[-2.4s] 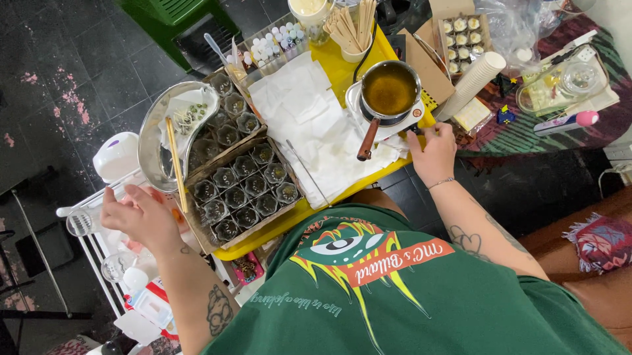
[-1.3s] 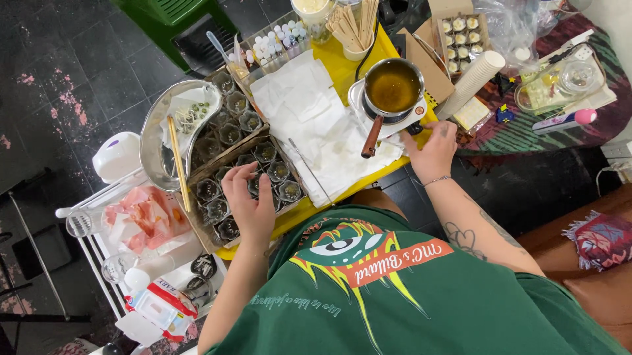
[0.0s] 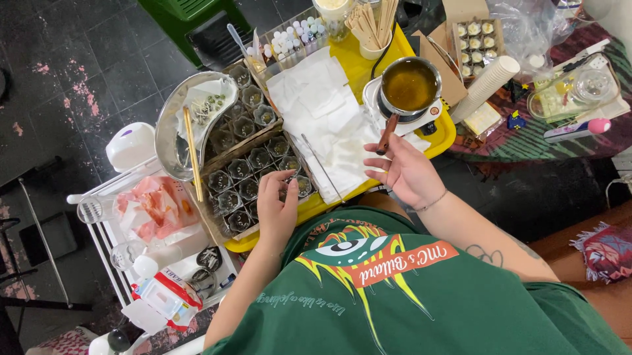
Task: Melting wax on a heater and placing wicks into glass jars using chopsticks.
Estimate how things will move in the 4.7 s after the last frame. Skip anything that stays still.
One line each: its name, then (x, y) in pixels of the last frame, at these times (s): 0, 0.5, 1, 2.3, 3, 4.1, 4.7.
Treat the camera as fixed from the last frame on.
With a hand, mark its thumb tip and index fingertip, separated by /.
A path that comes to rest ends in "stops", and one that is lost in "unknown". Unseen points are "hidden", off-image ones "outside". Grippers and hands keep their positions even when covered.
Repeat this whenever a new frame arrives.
small steel saucepan with wooden handle: (409, 88) (406, 89) (398, 99) (339, 137) (337, 140) (328, 144) (325, 153)
left hand: (295, 181)/(292, 173) (294, 186)/(293, 179) (292, 185)/(291, 180) (283, 196)/(283, 190) (281, 198)/(281, 193) (277, 205)/(276, 199) (295, 208)/(302, 200)
right hand: (398, 136)/(383, 138) (412, 135)/(398, 142) (413, 149)/(408, 155) (358, 185)/(356, 192) (342, 190)/(344, 199) (306, 184)/(306, 198) (328, 189)/(330, 204)

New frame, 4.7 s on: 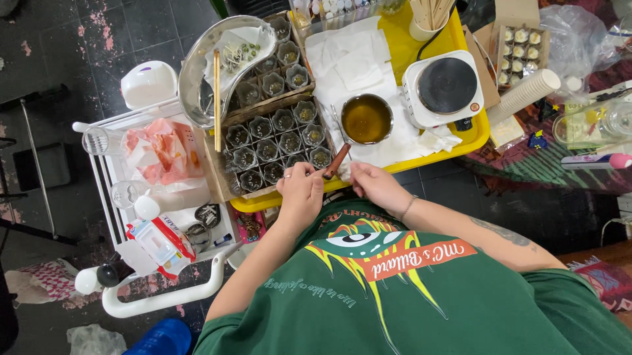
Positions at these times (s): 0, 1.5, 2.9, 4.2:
red and white wet wipes pack: (161, 248) (160, 251) (257, 194) (365, 133)
left hand: (320, 177)/(326, 171) (162, 262)/(151, 268) (241, 214)/(252, 208) (339, 165)/(341, 163)
right hand: (353, 166)/(351, 182) (247, 239)/(251, 235) (274, 190)/(270, 185) (376, 143)/(379, 131)

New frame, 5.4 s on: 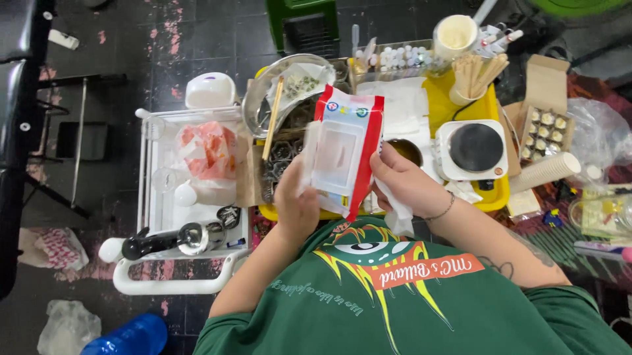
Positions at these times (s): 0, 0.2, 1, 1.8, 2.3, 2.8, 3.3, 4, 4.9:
red and white wet wipes pack: (344, 153) (320, 153) (187, 242) (195, 233) stops
white wet wipe: (397, 210) (371, 212) (318, 211) (337, 181) (369, 182) (399, 205) (413, 141) (380, 140) (428, 154)
left hand: (298, 187)/(286, 161) (335, 212)/(320, 165) (218, 247)/(169, 236) (231, 198)/(218, 187) (340, 165)/(342, 173) (387, 190)/(378, 195) (368, 138)/(400, 125) (348, 124)/(410, 147) (391, 199)/(411, 156)
right hand: (373, 157)/(359, 146) (340, 165)/(332, 153) (294, 201)/(276, 185) (352, 159)/(346, 157) (411, 171)/(411, 170) (409, 201)/(392, 169) (412, 167)/(421, 136) (395, 177)/(392, 152) (467, 136)/(423, 129)

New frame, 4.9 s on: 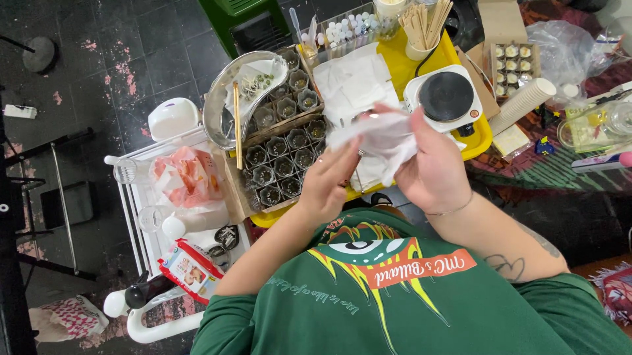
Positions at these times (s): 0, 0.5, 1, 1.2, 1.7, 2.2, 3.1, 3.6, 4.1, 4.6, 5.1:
white wet wipe: (377, 141) (326, 125) (368, 123) (334, 115) (296, 150) (325, 173) (353, 172) (359, 180) (346, 194) (357, 177) (393, 180)
left hand: (352, 197)/(362, 147) (293, 135)/(321, 126) (326, 144)/(346, 132) (308, 153)/(329, 138) (262, 147)/(290, 130) (299, 168)/(303, 162) (326, 168)/(327, 146) (339, 188)/(334, 158) (309, 182)/(295, 175) (313, 170)/(326, 161) (393, 174)/(405, 127)
right hand: (410, 113)/(368, 117) (327, 220)/(313, 156) (342, 176)/(337, 103) (323, 186)/(304, 142) (344, 200)/(335, 192) (349, 155)/(341, 157) (368, 166)/(352, 150) (382, 155)/(372, 144) (387, 191)/(379, 187) (416, 183)/(394, 184) (394, 199)/(377, 181)

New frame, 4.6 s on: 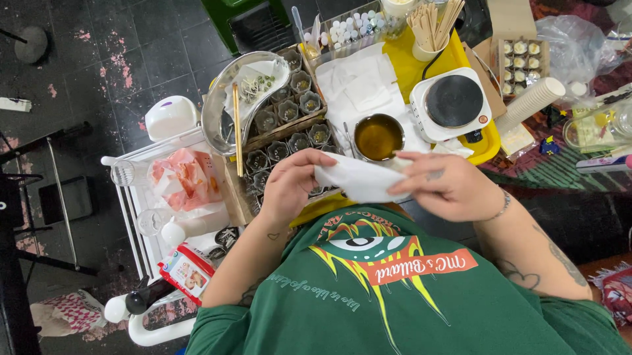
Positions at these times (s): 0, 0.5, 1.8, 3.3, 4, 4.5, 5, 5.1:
small steel saucepan with wooden handle: (378, 137) (378, 137) (378, 137) (374, 153) (355, 148) (348, 139) stops
white wet wipe: (359, 178) (434, 184) (492, 189) (444, 190) (425, 185) (393, 178) (390, 184) (387, 180)
left hand: (314, 171)/(327, 163) (396, 176)/(408, 129) (426, 186)/(415, 171) (353, 180)/(330, 177) (337, 183)/(325, 191) (330, 176)/(319, 185) stops
right hand: (419, 185)/(397, 186) (396, 201)/(379, 183) (451, 178)/(435, 158) (431, 183)/(423, 181) (424, 179)/(415, 177) (391, 171)/(401, 166) (385, 181)/(375, 170) (384, 183)/(373, 166)

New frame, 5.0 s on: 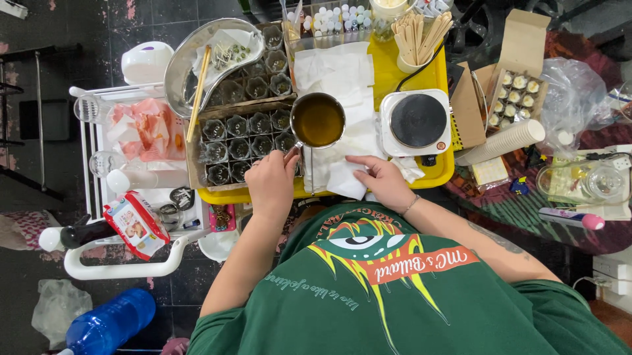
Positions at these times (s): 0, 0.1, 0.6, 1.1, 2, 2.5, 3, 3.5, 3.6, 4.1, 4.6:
small steel saucepan with wooden handle: (317, 119) (316, 118) (322, 119) (321, 117) (310, 121) (309, 122) (312, 123) (326, 126) (330, 131) stops
left hand: (297, 157)/(283, 165) (295, 157)/(281, 165) (298, 157)/(284, 165) (300, 156)/(285, 164) (289, 162)/(275, 171) (288, 163)/(274, 172) (290, 163)/(276, 172) (303, 163)/(289, 171) (306, 164)/(293, 170) (309, 167)/(296, 172) (313, 170)/(301, 177)
right hand: (354, 175)/(348, 162) (354, 177)/(347, 157) (371, 176)/(363, 154) (376, 177)/(362, 156) (363, 146)/(360, 143) (364, 139)/(361, 134) (358, 178)/(348, 164) (369, 206)/(359, 185) (370, 205)/(360, 185) (386, 201)/(383, 194) (386, 202)/(383, 196)

